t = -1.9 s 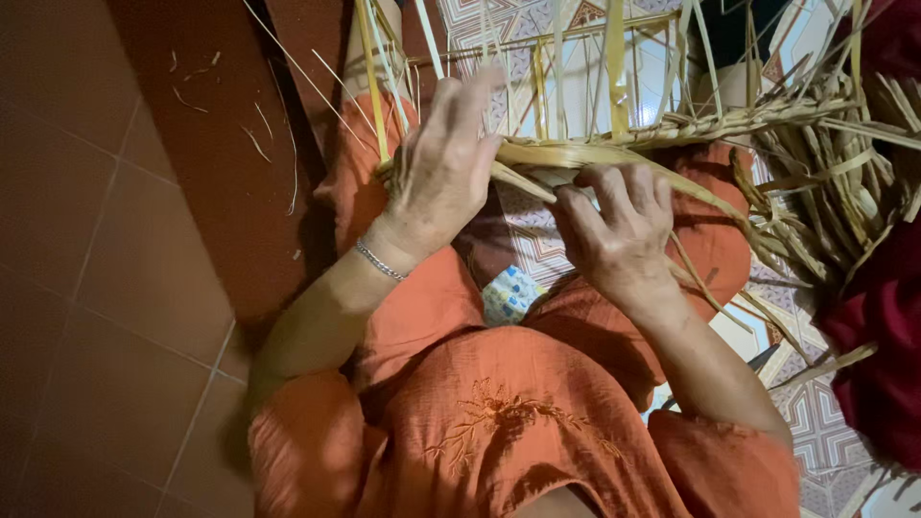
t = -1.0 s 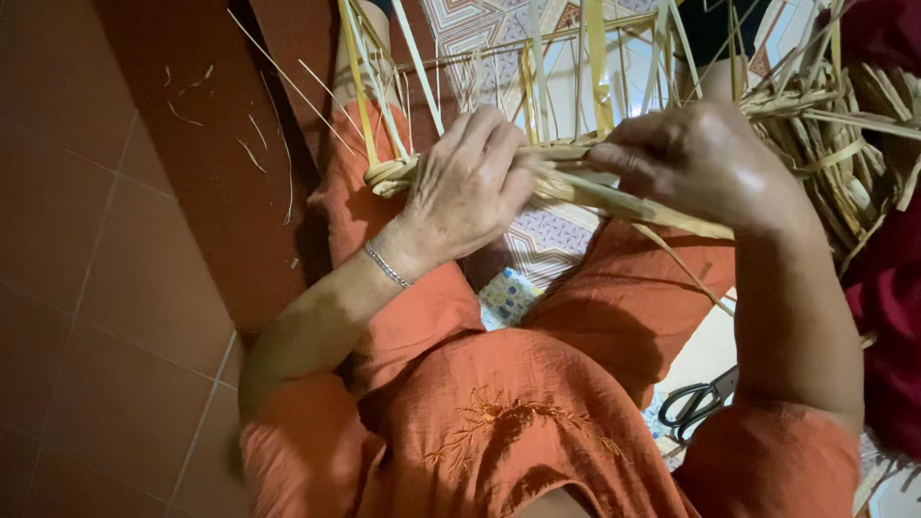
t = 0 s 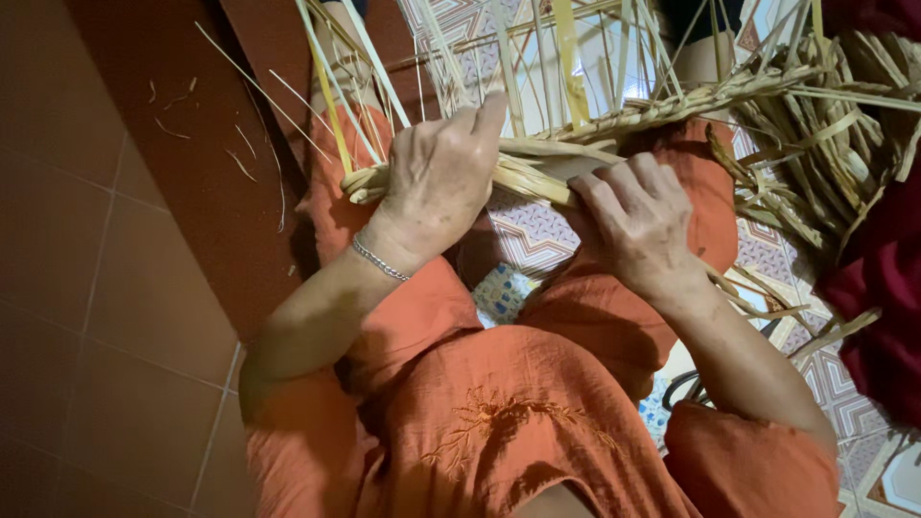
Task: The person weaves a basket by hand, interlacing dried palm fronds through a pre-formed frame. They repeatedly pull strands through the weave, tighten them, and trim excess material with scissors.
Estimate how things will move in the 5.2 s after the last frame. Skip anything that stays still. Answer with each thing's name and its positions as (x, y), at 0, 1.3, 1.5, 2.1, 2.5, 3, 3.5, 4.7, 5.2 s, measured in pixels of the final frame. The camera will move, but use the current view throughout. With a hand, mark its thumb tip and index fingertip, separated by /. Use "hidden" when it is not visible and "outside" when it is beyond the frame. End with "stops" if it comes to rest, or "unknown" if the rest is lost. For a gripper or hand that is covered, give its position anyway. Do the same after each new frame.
wide pale palm strand: (554, 187) (723, 153) (707, 208) (550, 178) (584, 196) (637, 225) (546, 159) (632, 118) (539, 53)
left hand: (476, 130)/(490, 110) (512, 151)/(506, 136) (505, 117)/(496, 91) (516, 137)/(530, 123) (532, 175)/(560, 145) (551, 165)/(542, 146) (531, 127)/(520, 115) (563, 155)/(586, 102) (527, 124)/(515, 66)
right hand: (561, 209)/(582, 186) (543, 147)/(594, 143) (560, 161)/(585, 154) (573, 196)/(573, 161) (570, 175)/(571, 143) (590, 145)/(608, 129) (557, 150)/(601, 156) (729, 115)/(734, 76) (606, 29)/outside

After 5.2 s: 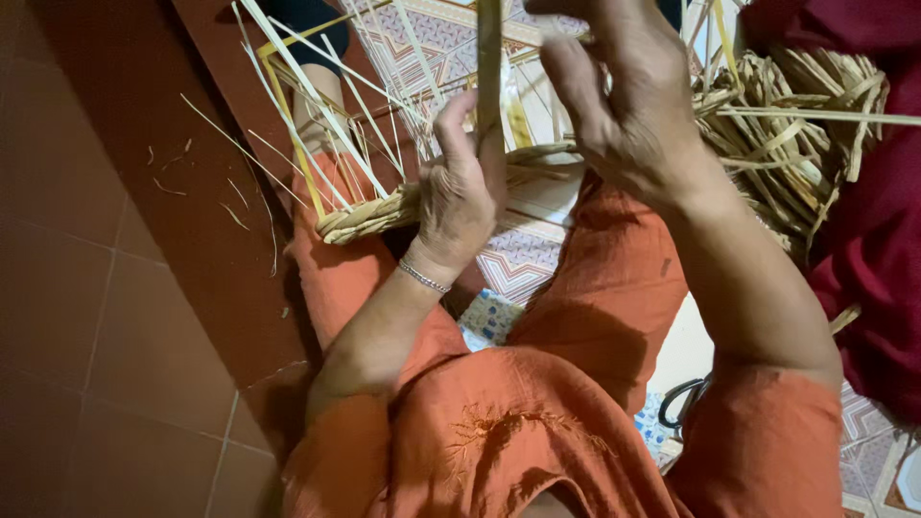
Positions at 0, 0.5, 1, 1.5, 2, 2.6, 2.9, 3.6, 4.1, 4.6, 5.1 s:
woven basket frame: (497, 112) (486, 104) (499, 107) (494, 107) (483, 105) (501, 105) (488, 105) (498, 114) (487, 112) (473, 100) (486, 92)
wide pale palm strand: (489, 79) (486, 51) (488, 54) (515, 54) (512, 99) (566, 74) (561, 153) (645, 165) (689, 131) (723, 136) (658, 156)
left hand: (487, 144)/(468, 92) (507, 128)/(489, 122) (520, 182)/(509, 134) (499, 187)/(502, 135) (492, 173)/(501, 144) (503, 177)/(501, 124) (492, 165)/(496, 121) (496, 197)/(502, 159) (298, 217)/(305, 203) (275, 171)/(276, 162) (364, 143)/(358, 131)
right hand: (537, 51)/(537, 22) (517, 106)/(530, 97) (525, 81)/(506, 61) (561, 94)/(555, 93) (554, 173)/(563, 169) (614, 68)/(619, 90) (630, 216)/(621, 220) (788, 176)/(763, 183) (710, 106)/(697, 106) (696, 131)/(687, 134) (657, 198)/(649, 207)

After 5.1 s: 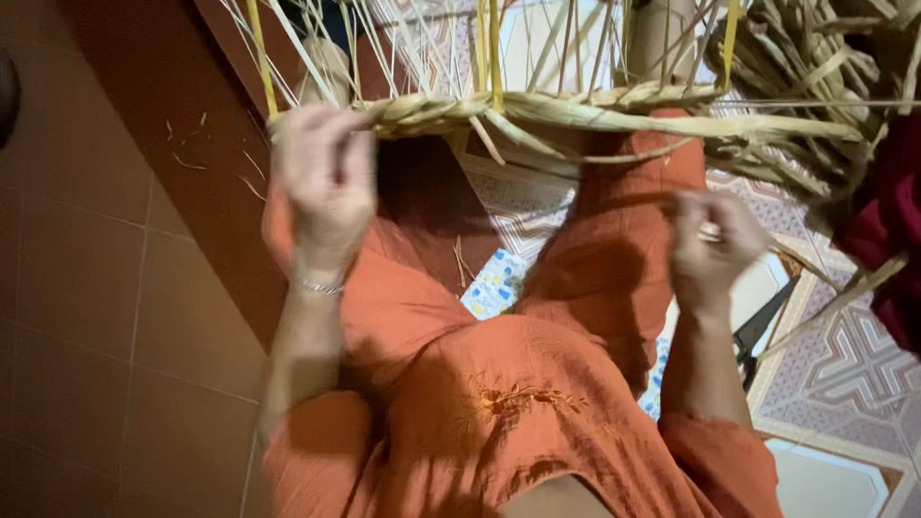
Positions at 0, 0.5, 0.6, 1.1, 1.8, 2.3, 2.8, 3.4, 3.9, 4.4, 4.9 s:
woven basket frame: (489, 65) (494, 71) (496, 74) (487, 86) (479, 82) (477, 89) (519, 78) (504, 76) (489, 84) (478, 80) (479, 72)
wide pale palm strand: (676, 125) (676, 125) (676, 125) (668, 180) (556, 159) (544, 181) (643, 219) (625, 205) (605, 206) (576, 182) (552, 162)
brown dried palm strand: hidden hidden hidden hidden hidden hidden (803, 192) (778, 187) (709, 180) (692, 190) (648, 147)
left hand: (361, 126)/(353, 114) (526, 95)/(523, 88) (514, 122)/(525, 111) (506, 152)/(531, 122) (532, 139)/(531, 95) (501, 93)/(498, 90) (503, 107)/(497, 95) (519, 130)/(521, 117) (508, 148)/(516, 141) (508, 157)/(508, 149) (518, 88)/(505, 35)
right hand: (683, 176)/(674, 187) (555, 171)/(559, 156) (566, 171)/(575, 154) (505, 193)/(503, 164) (547, 137)/(599, 132) (580, 186)/(585, 192) (695, 137)/(703, 119) (748, 208)/(744, 200) (686, 189)/(694, 178) (527, 124)/(559, 130) (571, 194)/(588, 181)

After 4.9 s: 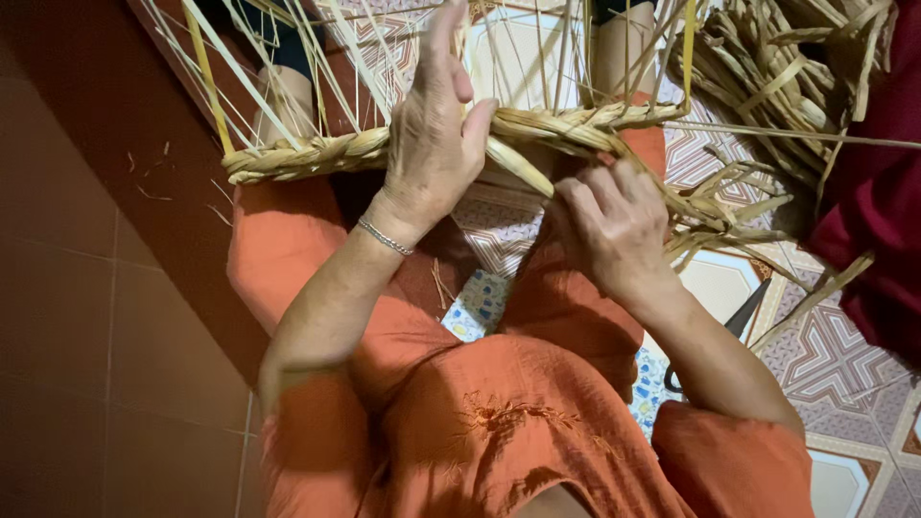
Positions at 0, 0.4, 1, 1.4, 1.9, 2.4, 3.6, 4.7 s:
woven basket frame: (446, 83) (448, 82) (458, 86) (464, 84) (455, 83) (470, 81) (479, 66) (481, 76)
wide pale palm strand: (525, 170) (600, 160) (596, 124) (545, 113) (609, 155) (646, 162) (660, 146) (680, 209)
brown dried palm strand: (619, 151) (563, 136) (618, 213) (560, 167) (604, 201) (597, 200) (630, 200) (663, 136)
left hand: (487, 97)/(469, 45) (500, 111)/(513, 102) (528, 145)/(528, 126) (523, 159)/(509, 158) (513, 78)/(507, 64) (494, 67)/(491, 64) (513, 61)/outside (575, 155)/(573, 121)
right hand: (547, 201)/(562, 187) (623, 176)/(656, 164) (641, 107)/(663, 108) (546, 109)/(600, 132) (662, 204)/(675, 202) (666, 257)/(680, 252) (677, 242)/(700, 228) (685, 135)/(702, 131)

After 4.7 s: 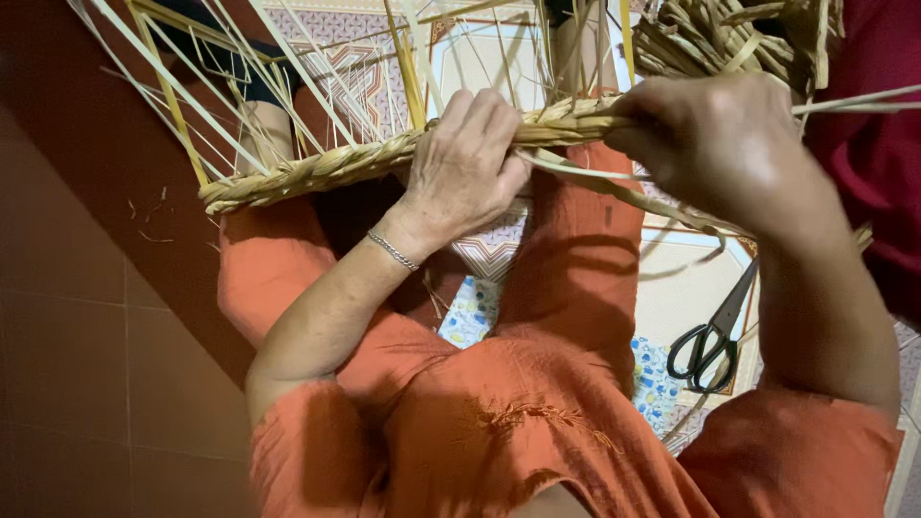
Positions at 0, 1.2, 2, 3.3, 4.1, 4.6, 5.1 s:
wide pale palm strand: (626, 194) (509, 137) (580, 144) (721, 179) (711, 144) (720, 118) (713, 115)
brown dried palm strand: (590, 127) (660, 134) (573, 127) (546, 137) (541, 149) (571, 135) (541, 157)
left hand: (517, 158)/(506, 126) (498, 127)/(478, 123) (501, 118)/(529, 84) (521, 76)/(507, 46) (517, 83)/(535, 56) stops
right hand: (610, 123)/(627, 116) (505, 105)/(556, 106) (611, 159)/(627, 135) (563, 131)/(589, 126) (562, 162)/(555, 124) (573, 144)/(589, 123) (559, 163)/(571, 155)

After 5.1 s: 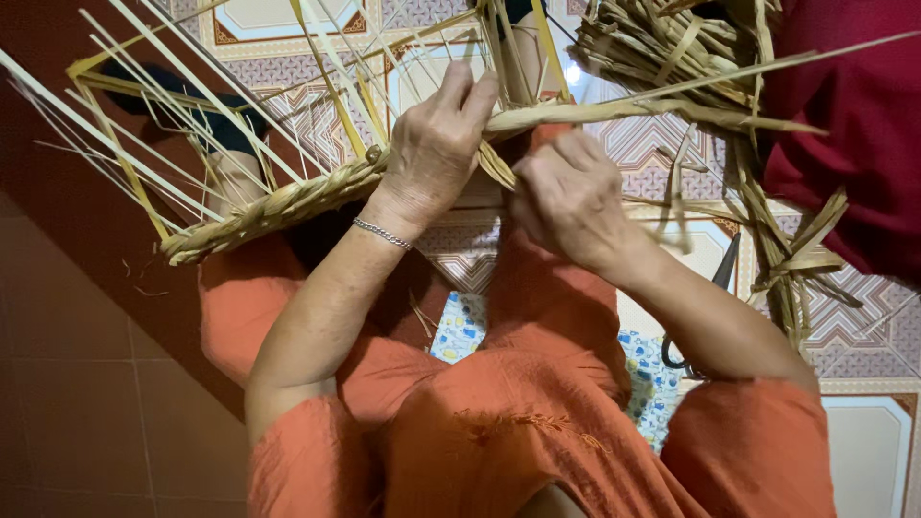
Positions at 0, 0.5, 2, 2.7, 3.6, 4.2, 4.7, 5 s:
woven basket frame: (353, 122) (360, 121) (366, 117) (363, 126) (355, 121) (358, 123) (370, 136) (370, 144)
wide pale palm strand: (662, 108) (738, 126) (554, 141) (583, 108) (720, 125) (600, 121) (545, 25) (532, 25)
brown dried palm strand: (499, 168) (710, 104) (727, 209) (665, 179) (567, 132) hidden hidden hidden
left hand: (474, 97)/(488, 74) (505, 169)/(529, 110) (504, 81)/(513, 69) (550, 127)/(542, 99) (518, 95)/(493, 9) (521, 139)/(535, 58) (544, 113)/(522, 70) (575, 144)/(546, 124)
right hand: (518, 171)/(527, 163) (549, 135)/(556, 123) (568, 159)/(585, 138) (609, 102)/(612, 95) (565, 142)/(585, 103) (655, 130)/(654, 101) (573, 69)/(568, 56) (550, 74)/(531, 77)

